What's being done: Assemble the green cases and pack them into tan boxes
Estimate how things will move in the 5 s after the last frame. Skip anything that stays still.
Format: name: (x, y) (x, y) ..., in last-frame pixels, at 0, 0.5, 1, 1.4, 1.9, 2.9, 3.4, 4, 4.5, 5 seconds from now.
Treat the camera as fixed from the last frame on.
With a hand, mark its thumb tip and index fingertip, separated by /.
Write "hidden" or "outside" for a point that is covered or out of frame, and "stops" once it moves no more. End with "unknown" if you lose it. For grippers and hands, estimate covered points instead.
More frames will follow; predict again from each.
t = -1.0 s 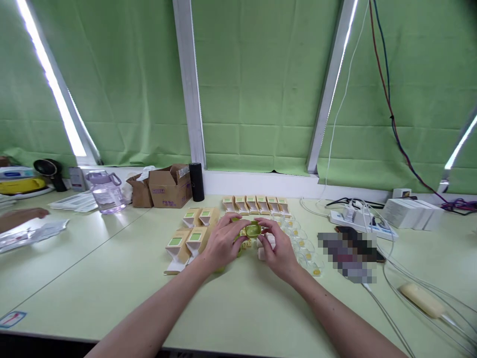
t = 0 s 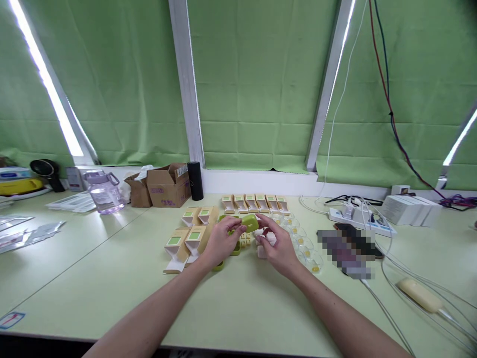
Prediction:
green square case: (250, 223) (252, 226) (254, 226) (257, 224) (255, 227) (244, 220) (239, 214) (240, 217) stops
left hand: (246, 226)/(246, 226) (247, 228)/(246, 238) (248, 230)/(248, 242) (247, 232)/(249, 230) (248, 237)/(254, 218) (245, 229)/(241, 212) (241, 223)/(235, 208) (245, 226)/(237, 210) (244, 225)/(237, 210) unknown
right hand: (260, 236)/(254, 216) (257, 236)/(253, 218) (254, 235)/(254, 219) (258, 233)/(260, 219) (255, 237)/(258, 222) (261, 240)/(255, 232) (251, 255)/(248, 250) (249, 254)/(249, 255) (252, 249)/(248, 249) (261, 237)/(255, 239)

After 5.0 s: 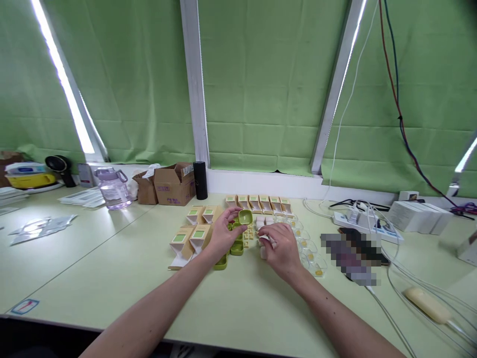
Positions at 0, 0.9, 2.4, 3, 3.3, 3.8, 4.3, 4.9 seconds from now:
green square case: (246, 218) (248, 220) (256, 232) (256, 234) (257, 235) (254, 229) (259, 229) (259, 230)
small pale yellow insert: hidden (272, 223) (260, 231) (260, 234) (259, 231) (258, 227) hidden hidden
right hand: (264, 237)/(258, 239) (276, 218)/(274, 222) (266, 233)/(260, 231) (264, 233)/(259, 236) (264, 235)/(259, 239) (265, 239)/(256, 227) (264, 237)/(259, 220) (264, 238)/(260, 223)

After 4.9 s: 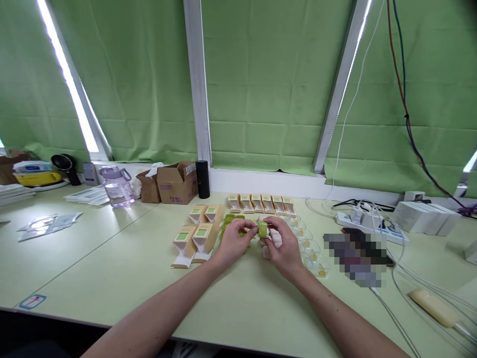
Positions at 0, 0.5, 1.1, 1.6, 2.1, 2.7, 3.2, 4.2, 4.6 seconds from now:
left hand: (257, 229)/(256, 230) (259, 229)/(255, 233) (259, 229)/(255, 232) (259, 227)/(255, 231) (259, 226)/(254, 231) (253, 225)/(252, 216) (257, 234)/(260, 219) stops
right hand: (267, 238)/(264, 223) (266, 237)/(263, 223) (266, 237)/(263, 223) (266, 236)/(265, 222) (267, 236)/(265, 222) (271, 232)/(268, 216) (268, 236)/(261, 228) (268, 235)/(259, 229) (268, 235)/(257, 231)

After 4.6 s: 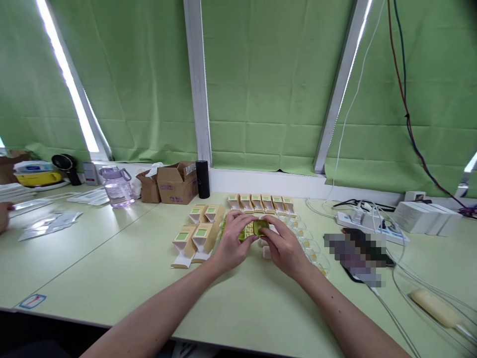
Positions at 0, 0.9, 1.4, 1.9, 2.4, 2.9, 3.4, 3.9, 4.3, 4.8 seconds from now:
green square case: (260, 228) (267, 221) (263, 232) (251, 218) (247, 217) (247, 219) (251, 224) (252, 225) (252, 225) (255, 229)
white rounded inner piece: (266, 253) (266, 253) (266, 253) (266, 253) (266, 251) (265, 234) (272, 223) (273, 226) (269, 224) (265, 229)
left hand: (256, 234)/(260, 221) (254, 235)/(261, 218) (263, 243)/(265, 222) (254, 227)/(250, 211) (251, 226)/(243, 211) (251, 229)/(243, 212) (256, 235)/(247, 217) (257, 236)/(249, 219) (255, 236)/(250, 220) (255, 240)/(255, 221)
right hand: (267, 235)/(257, 231) (275, 218)/(268, 226) (270, 220)/(266, 238) (270, 234)/(270, 239) (271, 253)/(267, 248) (266, 236)/(267, 233) (276, 223)/(271, 221) (270, 230)/(272, 222) (271, 226)/(269, 220) (263, 230)/(263, 226)

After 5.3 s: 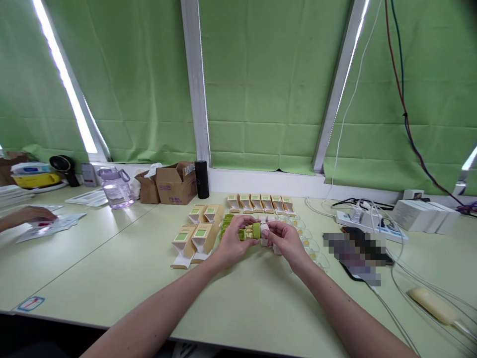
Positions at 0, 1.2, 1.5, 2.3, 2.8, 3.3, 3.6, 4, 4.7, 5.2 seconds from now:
green square case: (256, 231) (260, 225) (261, 226) (256, 228) (256, 228) (256, 229) (256, 229) (258, 227) (262, 223) (260, 227)
left hand: (257, 241)/(256, 223) (257, 235)/(260, 215) (258, 238)/(263, 218) (262, 232)/(262, 220) (262, 230)/(263, 221) (266, 234)/(265, 221) (265, 233)/(264, 221) (262, 231)/(261, 217) (249, 225)/(251, 217) (255, 233)/(260, 218)
right hand: (261, 230)/(261, 229) (265, 225)/(265, 221) (263, 227)/(266, 229) (263, 236)/(257, 225) (263, 236)/(256, 222) (263, 236)/(255, 224) (263, 236)/(256, 225) (263, 237)/(260, 222) (266, 224)/(268, 220) (267, 222)/(263, 226)

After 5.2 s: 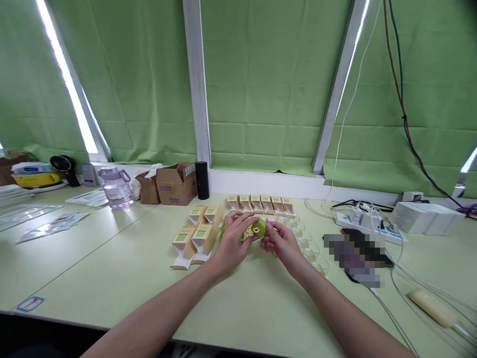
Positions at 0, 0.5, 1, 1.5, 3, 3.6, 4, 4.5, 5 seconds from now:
green square case: (259, 228) (259, 227) (257, 226) (247, 220) (238, 211) (242, 210) (245, 209) (248, 212) (252, 216)
white rounded inner piece: (265, 230) (265, 231) (260, 232) (252, 222) (243, 213) (247, 213) (250, 213) (253, 217) (255, 222)
clear cover with yellow sticker: hidden hidden hidden (301, 270) (265, 217) (265, 224) (266, 223) (263, 224) (261, 226)
left hand: (255, 234)/(260, 220) (257, 232)/(254, 217) (257, 229)/(257, 231) (247, 218)/(249, 226) (238, 210)/(242, 215) unknown
right hand: (267, 223)/(262, 228) (271, 223)/(263, 235) (271, 222)/(264, 238) (278, 220)/(278, 225) (271, 216)/(273, 214) (264, 229)/(271, 209) (267, 219)/(271, 214) (275, 220)/(268, 217) (273, 220)/(265, 218)

